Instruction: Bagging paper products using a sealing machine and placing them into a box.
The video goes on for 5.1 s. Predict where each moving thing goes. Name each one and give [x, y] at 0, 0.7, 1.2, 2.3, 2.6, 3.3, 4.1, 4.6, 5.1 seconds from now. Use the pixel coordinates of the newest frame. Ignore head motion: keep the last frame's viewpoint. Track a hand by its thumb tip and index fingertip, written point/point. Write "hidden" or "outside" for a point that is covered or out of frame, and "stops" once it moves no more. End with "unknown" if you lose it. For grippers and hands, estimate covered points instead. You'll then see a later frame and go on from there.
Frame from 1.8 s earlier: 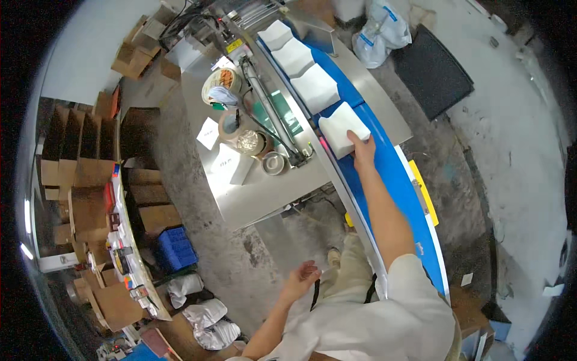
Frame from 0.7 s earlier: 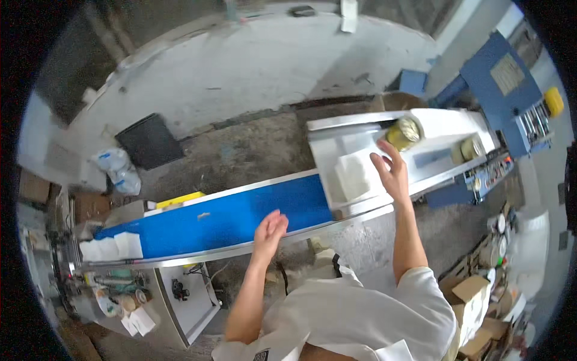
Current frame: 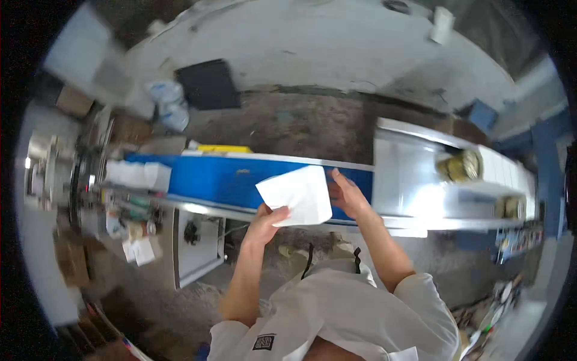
white paper napkin stack: [296, 195] [167, 185] [179, 178] [183, 182] stops
yellowish tape-wrapped cylindrical weight: [461, 167] [461, 167] [461, 167] [461, 167] [465, 165] [434, 204] [486, 209] stops
white printed napkin stack: hidden hidden hidden hidden hidden [468, 166] [479, 167] [456, 163] [410, 164]
left hand: [289, 209]/[290, 194] [190, 246]/[194, 245] [222, 256]/[221, 252] [377, 264]/[380, 251] [409, 268]/[408, 252] [468, 167]/[456, 162] [485, 169]/[468, 148] [450, 160]/[442, 148] [386, 152]/[376, 137]
right hand: [338, 170]/[327, 175] [184, 175]/[189, 167] [196, 166]/[201, 163] [457, 234]/[454, 225] [472, 186]/[482, 169] [449, 221]/[456, 190] [507, 216]/[508, 199] [496, 198]/[490, 183] [496, 196]/[492, 180]

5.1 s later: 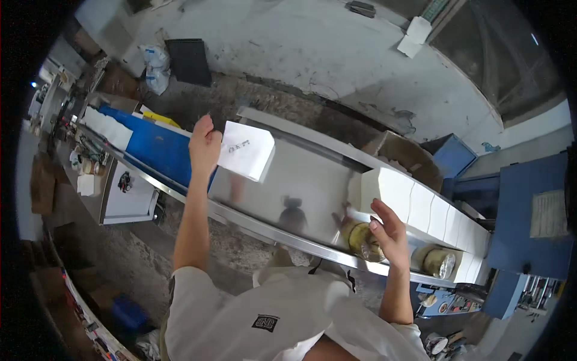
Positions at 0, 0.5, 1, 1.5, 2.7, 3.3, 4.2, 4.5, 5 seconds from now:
white printed napkin stack: [383, 191] [382, 189] [384, 190] [378, 187] [290, 170] stops
white printed napkin stack: [420, 207] [420, 207] [420, 207] [420, 207] [420, 207] [415, 203] [339, 188] [330, 184] [337, 187]
left hand: [218, 133]/[213, 118] [409, 201]/[384, 173] [403, 202]/[383, 172] [385, 193]/[375, 167] [311, 196]/[317, 183] [419, 206]/[401, 173] [323, 180]/[317, 162] [346, 210]/[345, 202] [438, 213]/[417, 182]
right hand: [374, 225]/[380, 202] [404, 246]/[402, 225] [411, 247]/[407, 228] [402, 239]/[399, 221] [397, 235]/[396, 216] [425, 252]/[425, 234] [424, 240]/[422, 224] [423, 240]/[421, 224] [433, 248]/[431, 232]

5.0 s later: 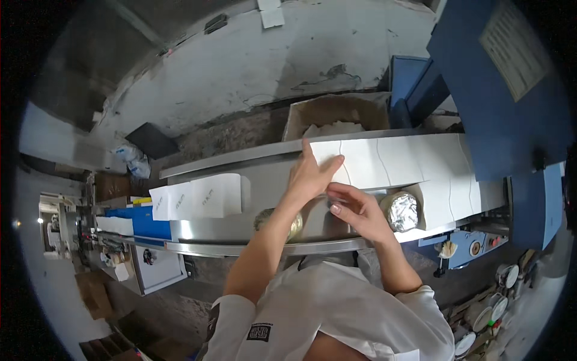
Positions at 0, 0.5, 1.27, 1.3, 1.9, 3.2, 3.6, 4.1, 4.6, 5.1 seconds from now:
yellowish tape-wrapped cylindrical weight: [278, 224] [278, 224] [278, 224] [278, 224] [278, 224] [278, 224] [278, 224] [278, 224] [323, 200] [365, 177]
white printed napkin stack: [326, 162] [320, 167] [192, 192] [188, 196] stops
white printed napkin stack: [362, 162] [362, 162] [362, 162] [362, 162] [357, 162] [263, 182] stops
white printed napkin stack: [398, 161] [398, 161] [398, 161] [398, 161] [398, 161] [398, 161] [401, 162] [401, 162] [379, 160] [258, 190]
left hand: [341, 159]/[302, 143] [326, 165]/[299, 142] [166, 200]/[161, 190] [160, 201]/[151, 194] [383, 158]/[343, 132] [314, 166]/[297, 149] [406, 150]/[371, 124] [405, 149]/[376, 130] [359, 138]/[359, 137] [231, 201]/[234, 171]
right hand: [337, 209]/[333, 188] [354, 205]/[349, 185] [351, 200]/[351, 183] [349, 202]/[349, 184] [363, 230]/[364, 207] [377, 198]/[378, 176] [355, 231]/[356, 207] [312, 245]/[307, 233] [273, 238]/[272, 213] [363, 185]/[371, 151]

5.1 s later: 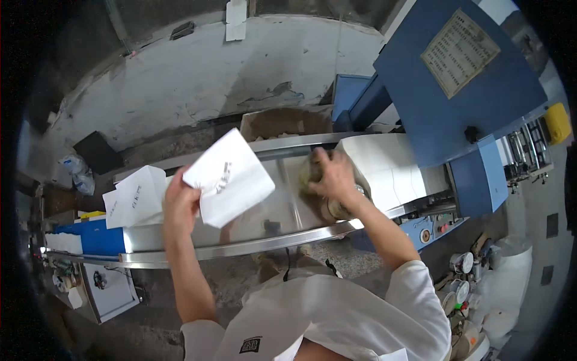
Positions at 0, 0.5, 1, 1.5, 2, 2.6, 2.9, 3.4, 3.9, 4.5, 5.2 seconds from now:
yellowish tape-wrapped cylindrical weight: [317, 174] [337, 164] stops
white printed napkin stack: [142, 195] [142, 195] [142, 195] [142, 195] [142, 195] [142, 195] [142, 195] [142, 195] [142, 195] [148, 195] [95, 242]
white printed napkin stack: [229, 178] [251, 258] [254, 299] [179, 314] [93, 301] [85, 242] stops
left hand: [199, 193]/[200, 164] [232, 256]/[243, 227] [240, 292]/[239, 277] [178, 312]/[174, 289] [104, 304]/[100, 292] [116, 304]/[116, 306] [107, 293]/[108, 293] [97, 282]/[99, 274] [102, 230]/[108, 221] [143, 193]/[154, 190] [90, 239]/[96, 233]
right hand: [316, 181]/[324, 150] [311, 217]/[314, 204] [284, 282]/[273, 280] [198, 304]/[204, 282] [103, 288]/[103, 266] [92, 238]/[101, 229] [91, 241]/[100, 232] [90, 245]/[98, 242] [145, 245]/[158, 234] [155, 196]/[170, 186] [93, 241]/[105, 227]

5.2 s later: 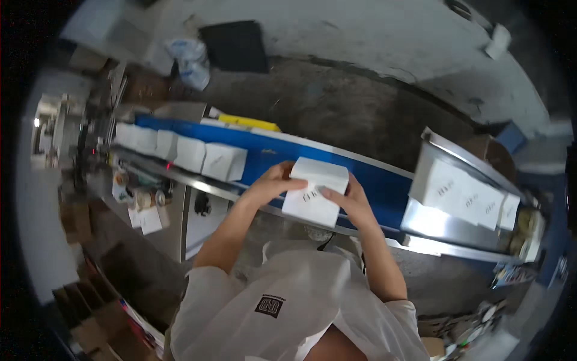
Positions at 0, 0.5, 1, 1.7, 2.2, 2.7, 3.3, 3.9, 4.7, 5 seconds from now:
white printed napkin stack: [439, 185] [439, 185] [439, 185] [433, 185] [347, 185] [306, 184] stops
white printed napkin stack: [469, 200] [469, 200] [469, 200] [469, 200] [469, 200] [469, 200] [469, 200] [436, 197] [351, 197] [353, 195]
white printed napkin stack: [315, 191] [265, 174] [261, 172] stops
white printed napkin stack: [508, 212] [508, 212] [508, 212] [492, 206] [497, 214] [497, 214] [497, 214] [491, 212] [486, 211] [486, 211]
left hand: [308, 184]/[308, 172] [263, 167]/[261, 159] [306, 147]/[304, 138] [424, 174]/[416, 173] [339, 176]/[340, 168] [310, 179]/[309, 174] [375, 166]/[365, 152] [425, 178]/[420, 176] [355, 190]/[353, 183] [351, 172]/[332, 162]
right hand: [326, 194]/[336, 170] [271, 171]/[282, 166] [468, 220]/[470, 198] [500, 206]/[498, 203] [400, 183]/[393, 176] [314, 180]/[323, 176] [505, 221]/[507, 211] [503, 210]/[500, 205] [359, 195]/[362, 190] [363, 202]/[371, 187]

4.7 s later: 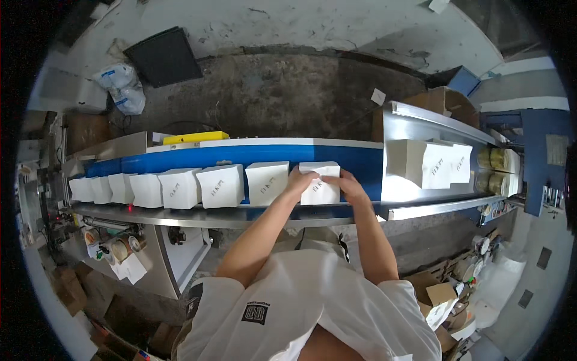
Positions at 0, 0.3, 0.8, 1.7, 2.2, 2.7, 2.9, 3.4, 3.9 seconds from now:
white printed napkin stack: [424, 164] [424, 164] [424, 164] [356, 136] [351, 179] [376, 184] [376, 184] [376, 184] hidden
white printed napkin stack: [460, 163] [460, 163] [451, 156] [419, 155] [419, 155] [416, 151] [400, 154] [361, 224] [423, 237]
left hand: [321, 175]/[317, 167] [312, 159]/[291, 153] [403, 146]/[382, 141] [359, 134]/[355, 133] [359, 171]/[346, 164] [372, 141]/[350, 138] [396, 148]/[388, 146] [363, 224]/[358, 201] [400, 254]/[391, 232]
right hand: [327, 179]/[328, 172] [334, 187]/[337, 167] [462, 157]/[460, 154] [463, 189]/[465, 179] [459, 179]/[459, 167] [449, 156]/[438, 148] [422, 159]/[418, 145] [396, 237]/[387, 209] [431, 242]/[429, 235]

